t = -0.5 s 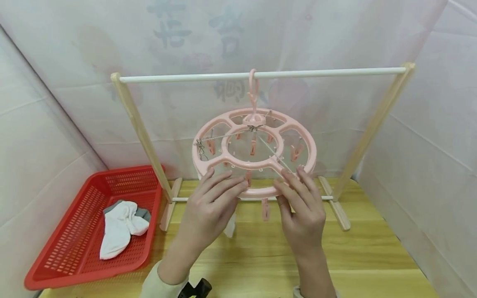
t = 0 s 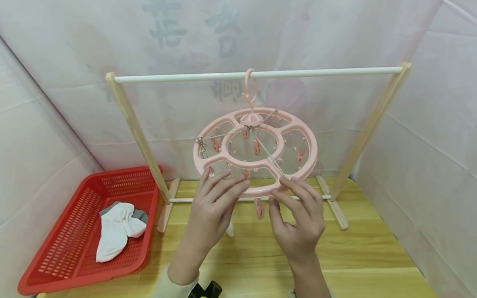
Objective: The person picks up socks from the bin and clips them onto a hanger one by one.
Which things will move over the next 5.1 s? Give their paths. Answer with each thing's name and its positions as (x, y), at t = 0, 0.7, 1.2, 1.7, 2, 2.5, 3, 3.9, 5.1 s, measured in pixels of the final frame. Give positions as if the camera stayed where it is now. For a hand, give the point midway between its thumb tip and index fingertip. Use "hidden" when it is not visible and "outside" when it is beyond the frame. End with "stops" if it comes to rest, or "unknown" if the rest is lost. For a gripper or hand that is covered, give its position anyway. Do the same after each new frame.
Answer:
left hand: (252, 190) (248, 193) (248, 194) (246, 193) (239, 196) (208, 203) (171, 210) (135, 222) (140, 242)
right hand: (283, 196) (258, 207) (256, 207) (257, 210) (257, 211) (261, 210) (264, 208) (270, 204) (271, 205)

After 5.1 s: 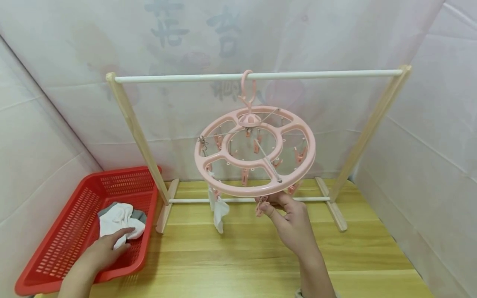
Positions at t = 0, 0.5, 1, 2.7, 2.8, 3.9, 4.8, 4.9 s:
white ankle sock: (116, 225) (118, 230) hidden (128, 244) (128, 244) (136, 233) (140, 219) (144, 216)
left hand: (137, 240) (127, 242) unknown

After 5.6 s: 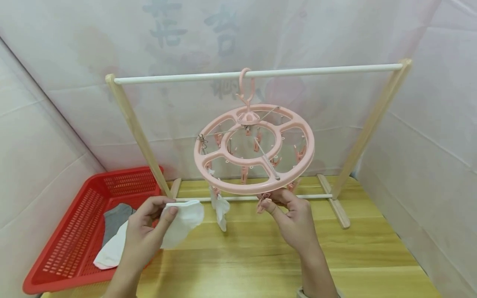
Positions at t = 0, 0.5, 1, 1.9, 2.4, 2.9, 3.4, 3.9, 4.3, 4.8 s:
white ankle sock: (181, 222) (226, 228) (240, 228) (252, 229) (256, 229) (258, 230) (255, 233) (262, 236) (261, 234) (242, 231)
left hand: (181, 208) (225, 216) (242, 217) (255, 216) (258, 215) (255, 215) (254, 202) (255, 188) (253, 187) (245, 188)
right hand: (270, 201) (272, 200) (275, 201) (272, 200) (270, 202) (267, 203) (263, 205) (260, 208) (259, 208) (299, 191)

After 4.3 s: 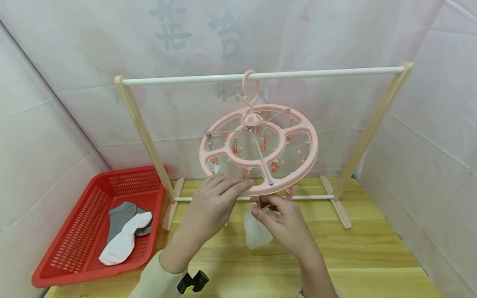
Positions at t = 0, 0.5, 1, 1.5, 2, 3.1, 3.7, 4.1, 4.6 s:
white ankle sock: (256, 231) (222, 207) stops
left hand: (253, 187) (245, 187) (237, 189) (250, 193) (249, 187) (249, 180) (249, 182) (230, 194) (180, 191)
right hand: (259, 208) (298, 192) (292, 187) (277, 195) (272, 196) (255, 203) (255, 208) (258, 205) (259, 203)

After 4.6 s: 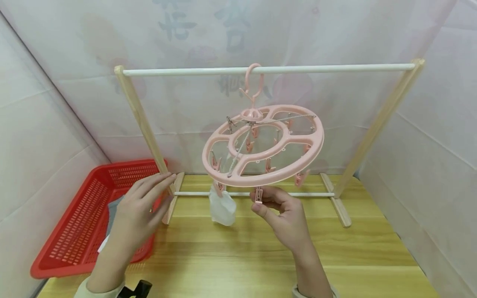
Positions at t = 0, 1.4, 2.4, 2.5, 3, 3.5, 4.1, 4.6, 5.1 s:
white ankle sock: (104, 244) (135, 222) (134, 224) (134, 224) (135, 231) (133, 240) (130, 234) (130, 236) (140, 217)
left hand: (181, 187) (153, 226) (152, 231) (151, 231) (151, 224) (156, 231) (143, 219) (141, 223) (147, 202)

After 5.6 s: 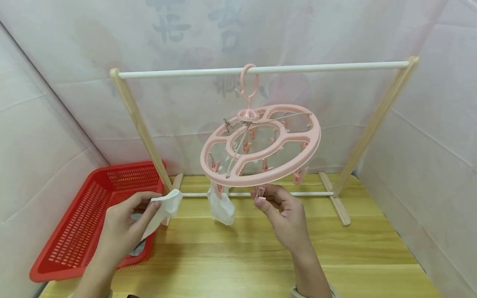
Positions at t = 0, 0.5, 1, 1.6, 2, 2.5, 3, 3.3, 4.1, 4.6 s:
white ankle sock: (160, 213) (191, 223) (218, 225) (234, 227) (242, 229) (248, 228) (249, 226) (249, 224) (249, 227) hidden
left hand: (165, 203) (196, 211) (224, 213) (241, 217) (251, 218) (258, 216) (259, 212) (259, 210) (254, 206) unknown
right hand: (263, 197) (268, 195) (272, 194) (274, 194) (273, 194) (272, 195) (272, 195) (272, 196) (265, 195) unknown

